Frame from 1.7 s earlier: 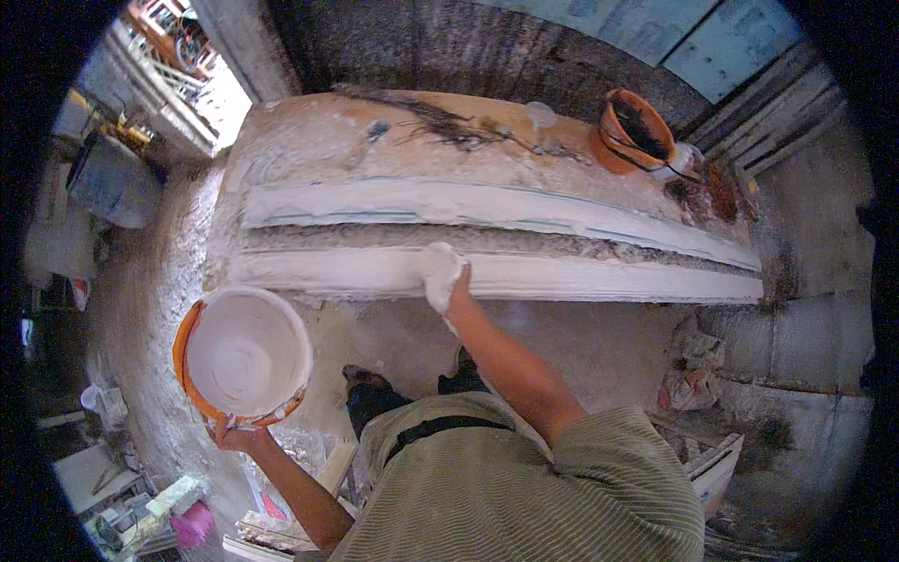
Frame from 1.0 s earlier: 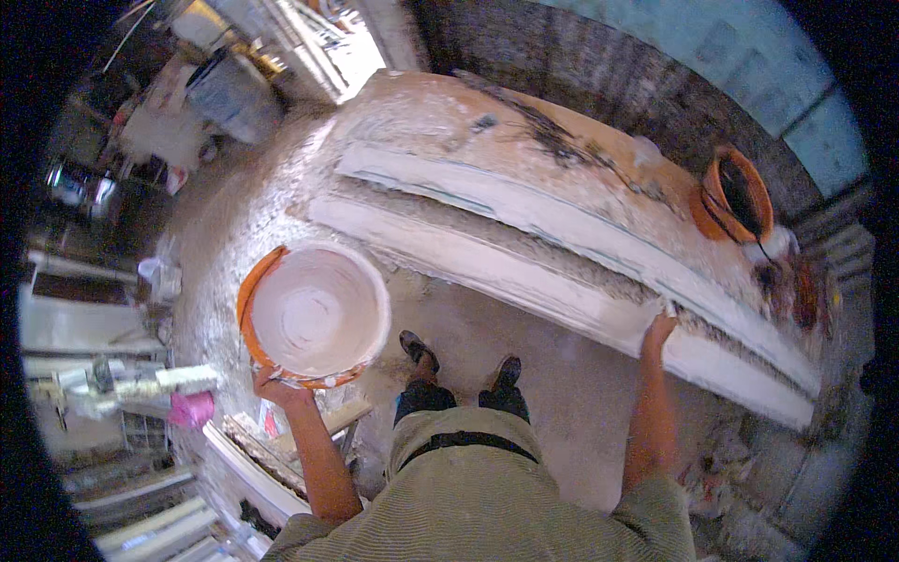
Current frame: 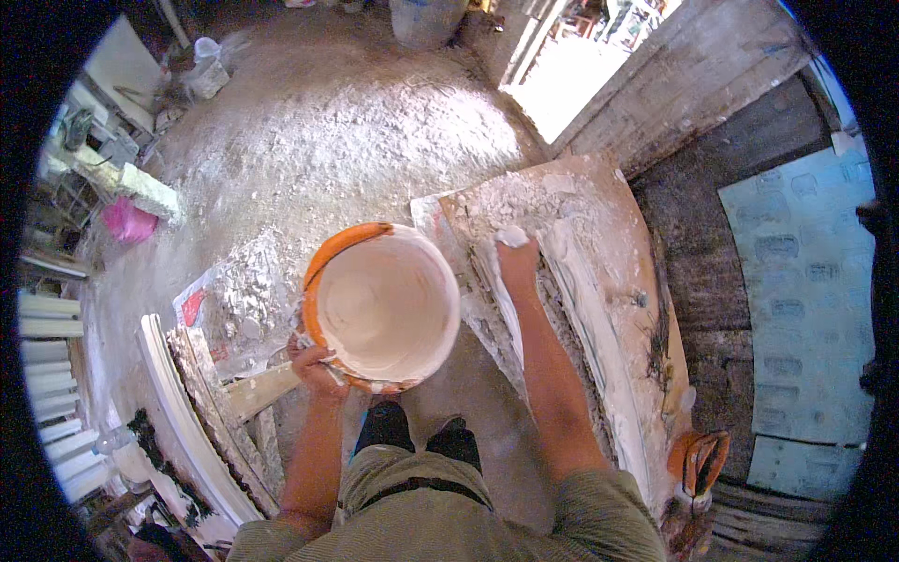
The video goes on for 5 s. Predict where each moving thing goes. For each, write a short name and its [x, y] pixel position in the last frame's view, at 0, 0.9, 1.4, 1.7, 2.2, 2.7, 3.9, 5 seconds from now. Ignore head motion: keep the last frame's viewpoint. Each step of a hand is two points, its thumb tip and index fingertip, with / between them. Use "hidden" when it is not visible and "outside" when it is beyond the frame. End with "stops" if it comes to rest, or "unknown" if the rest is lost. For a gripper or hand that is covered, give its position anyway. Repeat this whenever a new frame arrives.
orange bucket coated with white plaster: [381, 308] [624, 477] [643, 510] [633, 532] outside outside [560, 550] [611, 557]
left hand: [317, 354]/[309, 327] [596, 512]/[606, 510] [616, 535]/[620, 531] [600, 551]/[608, 546] outside outside outside/[510, 561] outside
right hand: [499, 241]/[510, 237] [630, 399]/[638, 384] [617, 496]/[603, 496] [623, 527]/[622, 524] [617, 540]/[620, 533] outside [634, 516]/[638, 510] [603, 532]/[606, 522]

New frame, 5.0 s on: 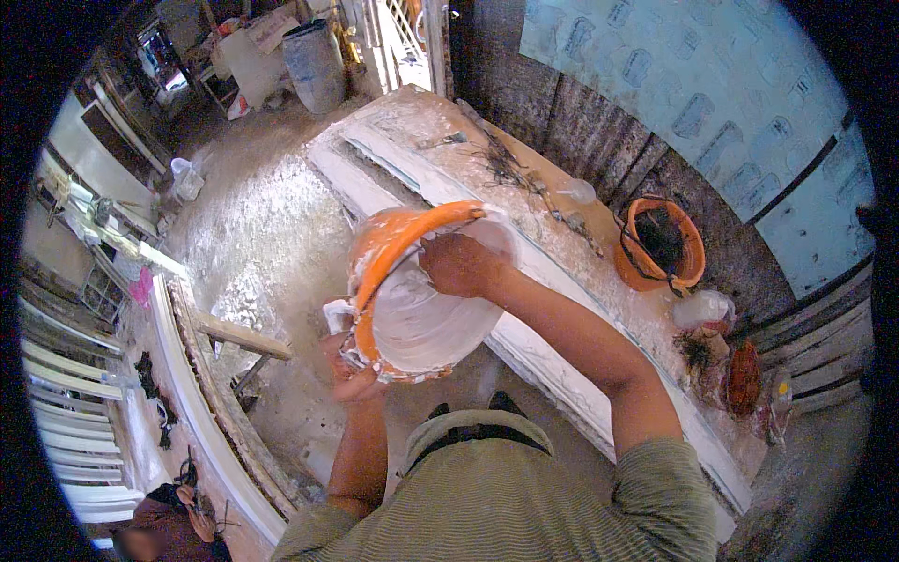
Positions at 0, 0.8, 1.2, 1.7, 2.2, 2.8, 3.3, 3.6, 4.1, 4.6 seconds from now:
orange bucket coated with white plaster: [428, 288] [467, 285] [489, 262] [477, 280] [322, 301] [267, 248] [262, 170] [275, 127] [291, 77] [300, 67]
left hand: [358, 367]/[344, 331] [402, 364]/[384, 329] [455, 379]/[458, 359] [464, 369]/[457, 338] [278, 359]/[276, 332] [229, 305]/[236, 290] [231, 219]/[237, 200] [241, 180]/[241, 162] [258, 118]/[260, 104] [272, 102]/[276, 85]
right hand: [434, 283]/[434, 271] [456, 302]/[450, 282] [457, 269]/[454, 243] [468, 302]/[459, 298] [482, 259]/[479, 268] [385, 182]/[394, 176] [291, 150]/[290, 156] [276, 165]/[281, 169] [317, 117]/[321, 114] [327, 117]/[333, 117]

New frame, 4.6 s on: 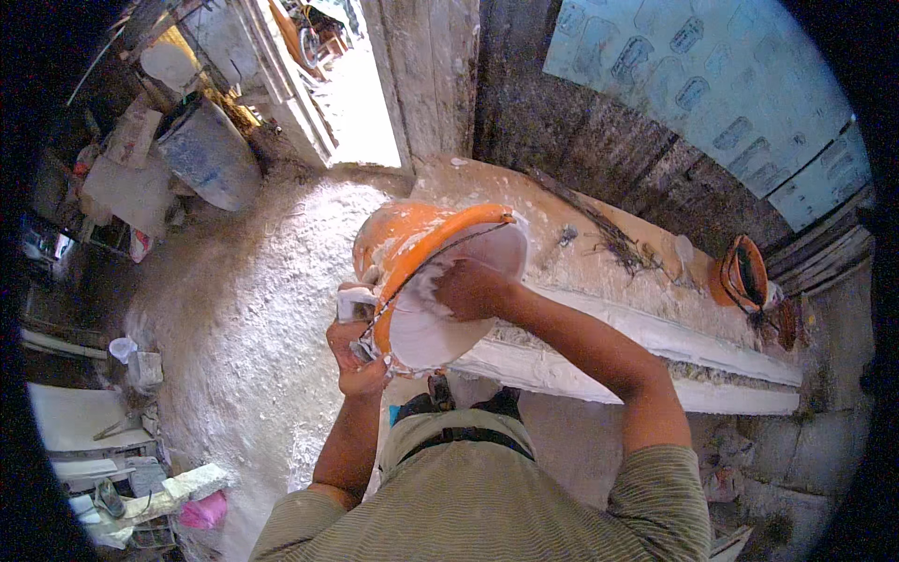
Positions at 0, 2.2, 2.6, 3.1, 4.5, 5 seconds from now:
orange bucket coated with white plaster: [437, 284] [529, 195] stops
small plaster-covered profile scraper: hidden [411, 221] [422, 229] [427, 232] [385, 352] [415, 336]
left hand: [385, 367]/[364, 327] [434, 229]/[414, 214] [425, 238]/[416, 228] [428, 237]/[417, 234] [394, 353]/[385, 349] [415, 345]/[408, 342]
right hand: [450, 307]/[446, 295] [529, 352]/[535, 342] [521, 354]/[526, 346] [495, 257]/[493, 246] [420, 276]/[417, 265] [422, 322]/[415, 315]

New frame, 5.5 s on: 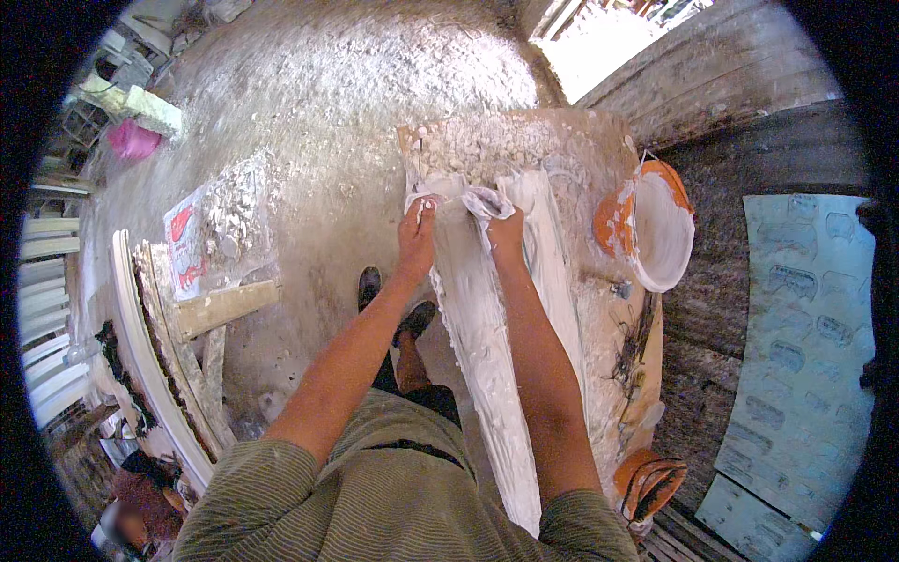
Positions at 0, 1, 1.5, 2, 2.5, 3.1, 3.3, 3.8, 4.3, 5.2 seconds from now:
small plaster-covered profile scraper: [449, 201] [515, 443] [531, 511] [540, 549] outside outside outside outside stops
left hand: [431, 204]/[434, 202] [501, 440]/[505, 431] [520, 513]/[523, 505] [533, 550]/[535, 543] outside/[543, 561] outside outside outside outside outside
right hand: [469, 203]/[472, 192] [533, 433]/[537, 420] [546, 503]/[547, 493] [552, 543]/[554, 535] [555, 560]/[558, 554] outside outside outside outside outside

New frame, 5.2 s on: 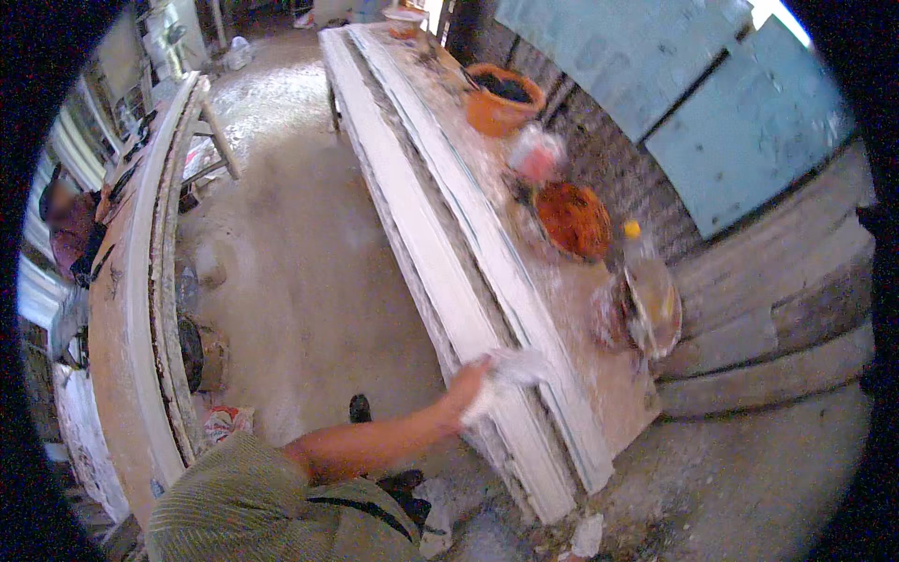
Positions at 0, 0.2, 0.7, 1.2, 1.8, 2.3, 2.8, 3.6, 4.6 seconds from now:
small plaster-covered profile scraper: [503, 377] [361, 260] [235, 180] [225, 117] [252, 59] [257, 42] [281, 33] [312, 30] [330, 32]
left hand: [489, 360]/[503, 363] [343, 249]/[365, 244] [225, 184]/[234, 178] [218, 118]/[224, 114] [245, 60]/[252, 58] [255, 40]/[258, 41] [274, 32]/[281, 32] [310, 27]/[313, 33] [325, 30]/[326, 35]
right hand: [596, 474]/[590, 460] [572, 417]/[563, 403] [478, 245]/[465, 237] [379, 109]/[378, 109] [362, 52]/[357, 55] [343, 52]/[345, 53] [340, 41]/[342, 42] [331, 34]/[333, 33] [337, 30]/[338, 30]

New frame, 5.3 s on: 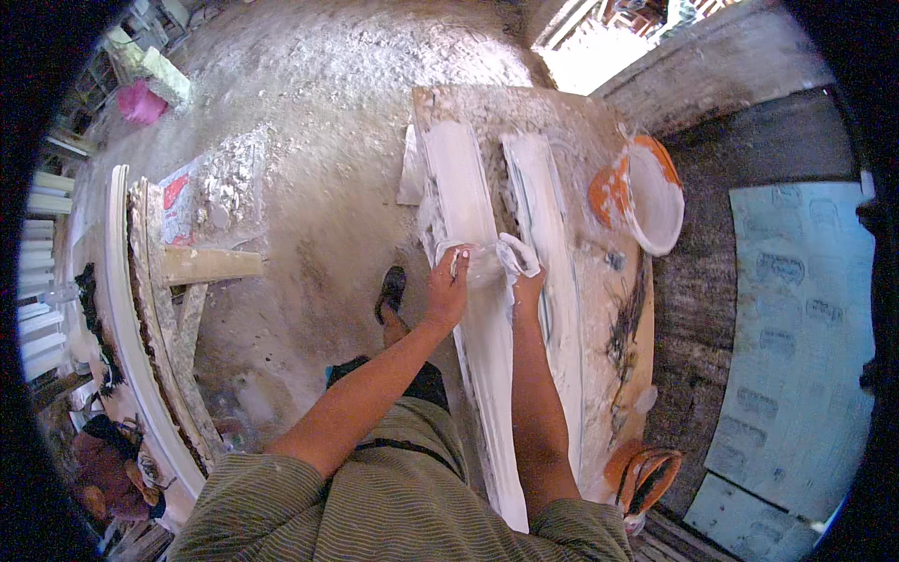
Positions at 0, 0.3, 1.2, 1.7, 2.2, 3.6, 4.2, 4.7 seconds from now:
small plaster-covered profile scraper: [480, 257] [498, 336] [523, 502] [529, 548] outside outside outside outside
left hand: [464, 254]/[468, 252] [484, 337]/[487, 331] [514, 510]/[516, 501] [522, 555]/[526, 548] outside outside outside outside
right hand: [504, 252]/[505, 237] [522, 328]/[523, 314] [537, 495]/[541, 487] [541, 543]/[545, 537] outside outside outside outside

